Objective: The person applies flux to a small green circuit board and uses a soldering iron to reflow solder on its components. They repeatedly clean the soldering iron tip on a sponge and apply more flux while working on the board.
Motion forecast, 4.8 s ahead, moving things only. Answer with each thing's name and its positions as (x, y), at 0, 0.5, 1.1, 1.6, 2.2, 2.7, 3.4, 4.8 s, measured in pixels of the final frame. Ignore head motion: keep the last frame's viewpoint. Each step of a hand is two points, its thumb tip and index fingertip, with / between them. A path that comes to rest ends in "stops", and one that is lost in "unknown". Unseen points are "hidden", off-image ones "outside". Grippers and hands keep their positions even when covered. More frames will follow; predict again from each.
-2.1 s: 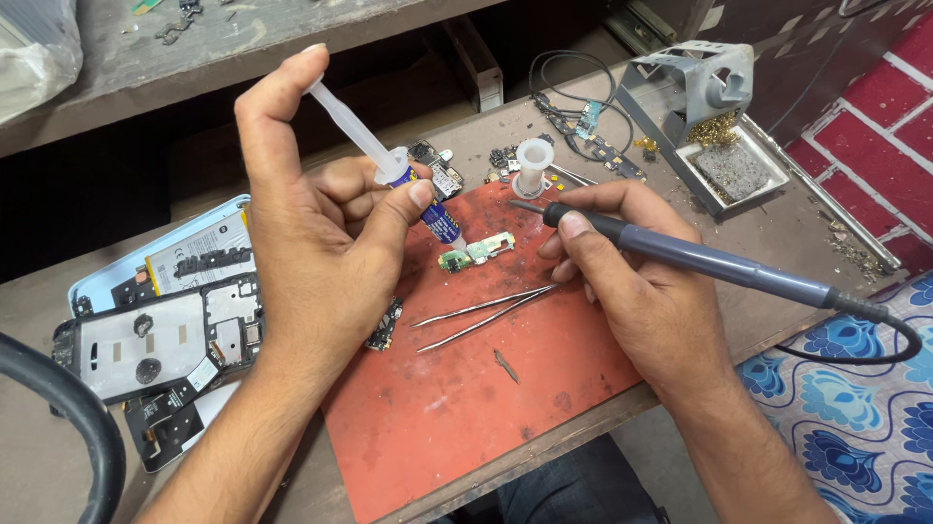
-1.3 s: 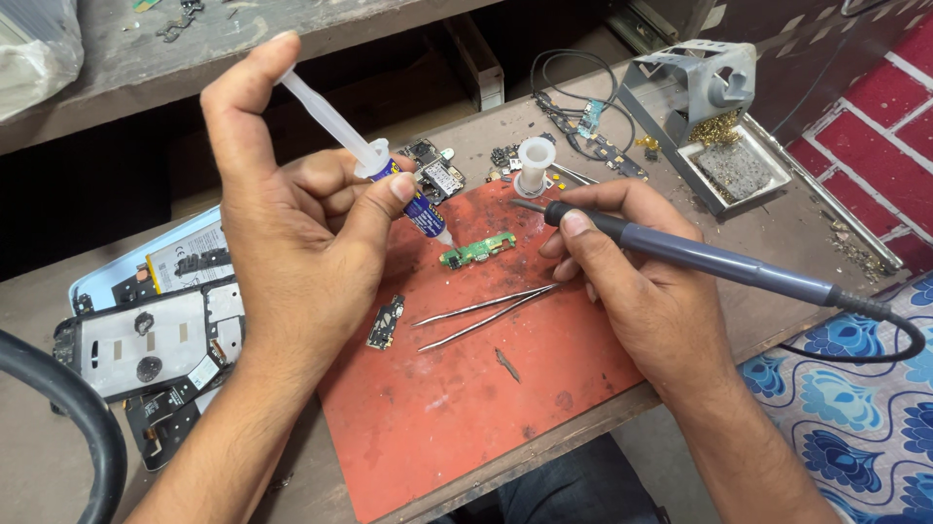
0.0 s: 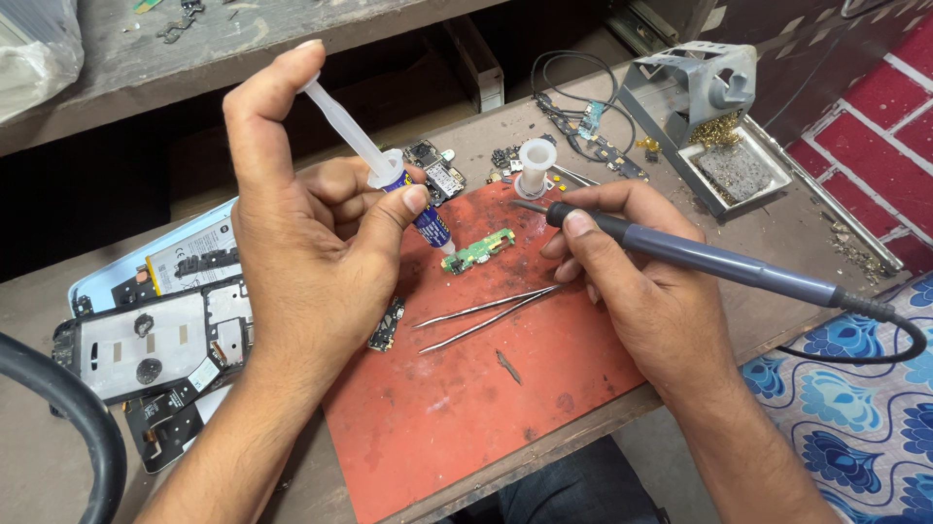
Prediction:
flux paste syringe with blue label: (388, 172) (391, 173) (368, 168) (375, 172) (372, 169) (371, 162) (379, 168) (627, 169)
blue-grey soldering iron: (694, 256) (696, 256) (693, 255) (695, 255) (694, 255) (695, 256) (697, 257) (909, 264)
left hand: (404, 189)/(304, 56) (406, 192)/(307, 56) (387, 179)/(277, 43) (390, 195)/(289, 60) (388, 188)/(284, 57) (383, 179)/(278, 55) (393, 184)/(290, 50) (572, 200)/(650, 65)
right hand: (578, 219)/(564, 207) (579, 219)/(566, 207) (578, 220)/(565, 207) (580, 218)/(566, 206) (578, 218)/(565, 206) (578, 220)/(565, 208) (581, 218)/(567, 206) (897, 187)/(834, 171)

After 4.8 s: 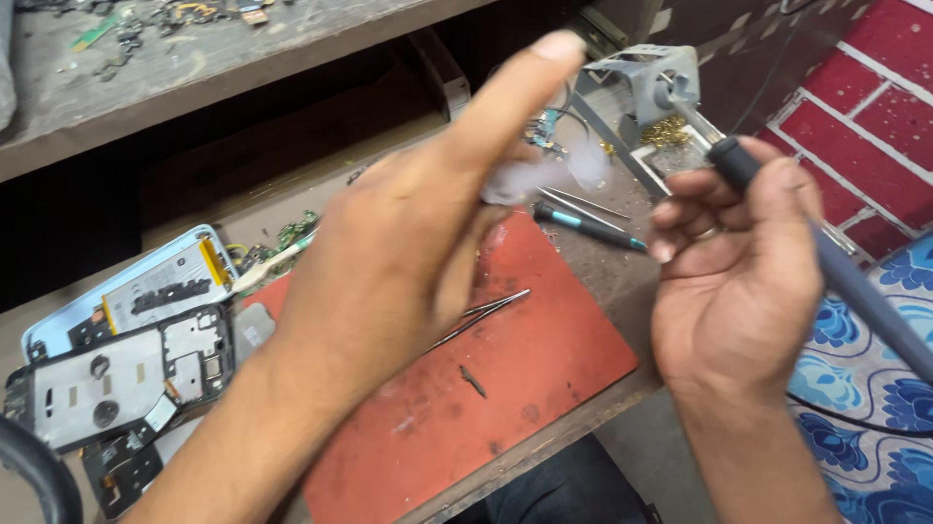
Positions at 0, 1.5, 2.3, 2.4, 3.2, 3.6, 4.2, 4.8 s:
flux paste syringe with blue label: (519, 179) (690, 173) stops
blue-grey soldering iron: (816, 245) (850, 130) (854, 151) (814, 145) (793, 148) (799, 150) (834, 147) (827, 147)
left hand: (487, 209)/(526, 80) (622, 100)/(679, 44) (618, 112)/(671, 49) (620, 112)/(671, 50) (625, 111)/(671, 46) (632, 105)/(668, 51) (620, 114)/(672, 45) (619, 116)/(668, 48)
right hand: (798, 173)/(745, 161) (718, 117)/(725, 103) (717, 122)/(720, 112) (712, 122)/(718, 109) (701, 128)/(706, 112) (700, 130)/(709, 112) (721, 115)/(728, 101) (723, 114)/(729, 94)

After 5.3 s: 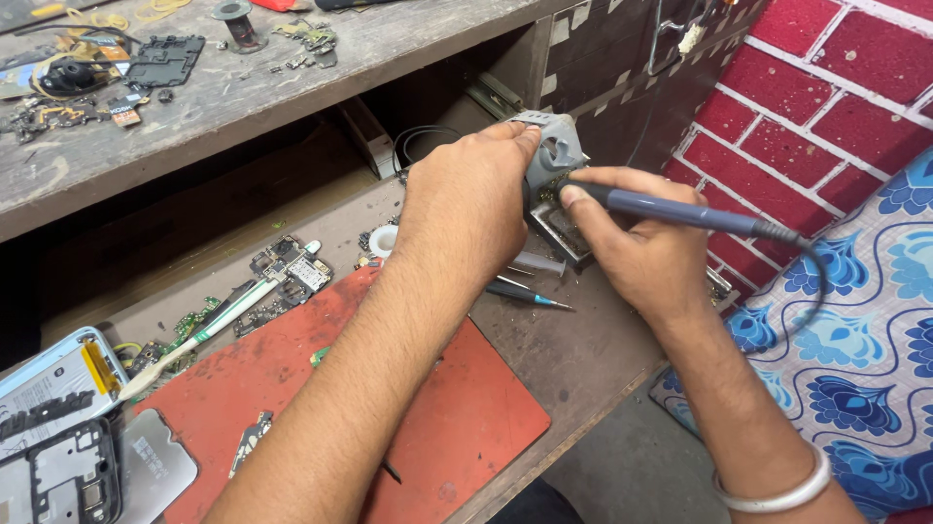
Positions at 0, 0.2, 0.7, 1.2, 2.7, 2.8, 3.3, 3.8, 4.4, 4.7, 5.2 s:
blue-grey soldering iron: (666, 210) (660, 213) (659, 210) (765, 193) (587, 249) (587, 246) stops
white plastic solder wire spool: (383, 242) (383, 242) (383, 242) (383, 242) (359, 234) (340, 234) (362, 256) (375, 266) stops
left hand: (498, 194)/(531, 130) (499, 195)/(530, 131) (501, 199)/(531, 131) (490, 198)/(530, 135) (371, 242)/(362, 196) (353, 246)/(344, 203) (366, 290)/(367, 251) (376, 297)/(375, 262) stops
right hand: (575, 191)/(580, 176) (574, 194)/(578, 181) (581, 192)/(584, 179) (661, 172)/(649, 185) (497, 252)/(487, 240) (499, 251)/(491, 247) (502, 252)/(497, 256) stops

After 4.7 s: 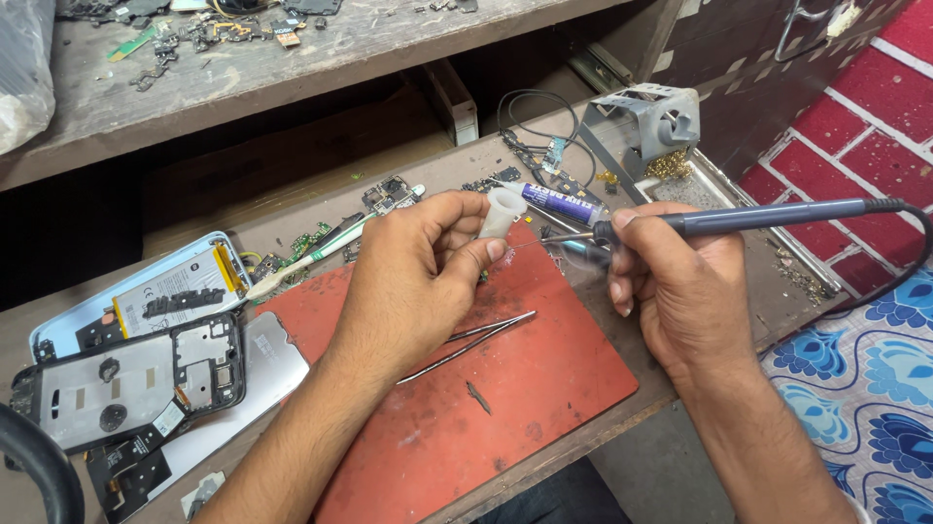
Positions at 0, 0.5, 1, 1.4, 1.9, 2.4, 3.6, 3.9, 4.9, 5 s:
blue-grey soldering iron: (726, 220) (723, 220) (725, 223) (725, 232) (731, 235) (721, 241) (687, 256) (647, 285) (635, 297) (635, 298)
small green circuit board: (483, 277) (483, 277) (483, 277) (483, 277) (483, 277) (483, 277) (449, 288) stops
white plastic solder wire spool: (500, 215) (500, 217) (469, 201) (496, 198) stops
metal tweezers: (469, 339) (469, 339) (469, 339) (469, 339) (469, 339) (476, 311) (397, 228) (400, 233) stops
left hand: (495, 245)/(495, 211) (496, 248)/(493, 214) (467, 223)/(462, 192) (496, 215)/(489, 194) (478, 247)/(466, 218) (436, 328)/(427, 304) (433, 267)/(420, 263) (433, 269)/(420, 266) (432, 269)/(419, 273) (432, 268)/(416, 277)
right hand: (627, 219)/(620, 227) (625, 220)/(617, 226) (624, 220)/(618, 224) (618, 221)/(611, 217) (621, 221)/(612, 215) (610, 228)/(600, 220) (568, 260)/(557, 246) (522, 300)/(515, 276) (518, 311)/(509, 285) (518, 312)/(508, 285)

